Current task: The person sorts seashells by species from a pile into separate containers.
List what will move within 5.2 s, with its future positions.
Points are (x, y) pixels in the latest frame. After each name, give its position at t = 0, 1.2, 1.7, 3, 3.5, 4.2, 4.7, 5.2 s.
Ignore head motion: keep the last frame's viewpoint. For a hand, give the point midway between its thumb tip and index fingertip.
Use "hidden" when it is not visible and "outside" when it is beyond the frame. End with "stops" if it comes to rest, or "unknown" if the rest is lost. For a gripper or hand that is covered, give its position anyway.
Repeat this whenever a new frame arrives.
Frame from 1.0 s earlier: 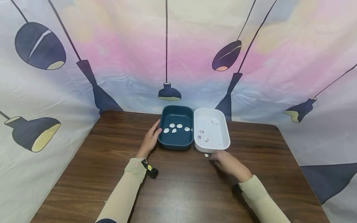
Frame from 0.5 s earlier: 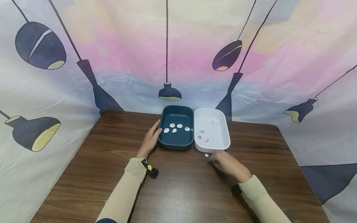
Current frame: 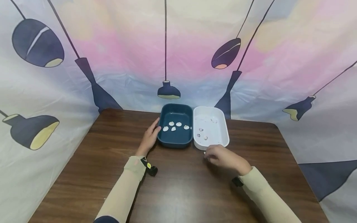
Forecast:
small gray-brown seashell: (205, 157) (210, 139) (212, 138) (213, 136) (213, 136) (213, 136) (213, 136) hidden
right hand: (203, 160) (206, 140) (208, 139) (202, 157) (200, 161) (199, 160) (200, 161) (201, 148)

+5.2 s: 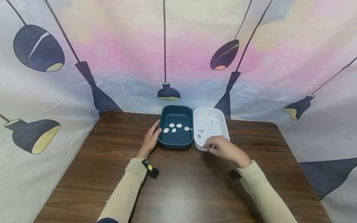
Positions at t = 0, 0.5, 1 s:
small white seashell: (206, 148) (207, 133) (209, 134)
right hand: (202, 149) (204, 134) (204, 134)

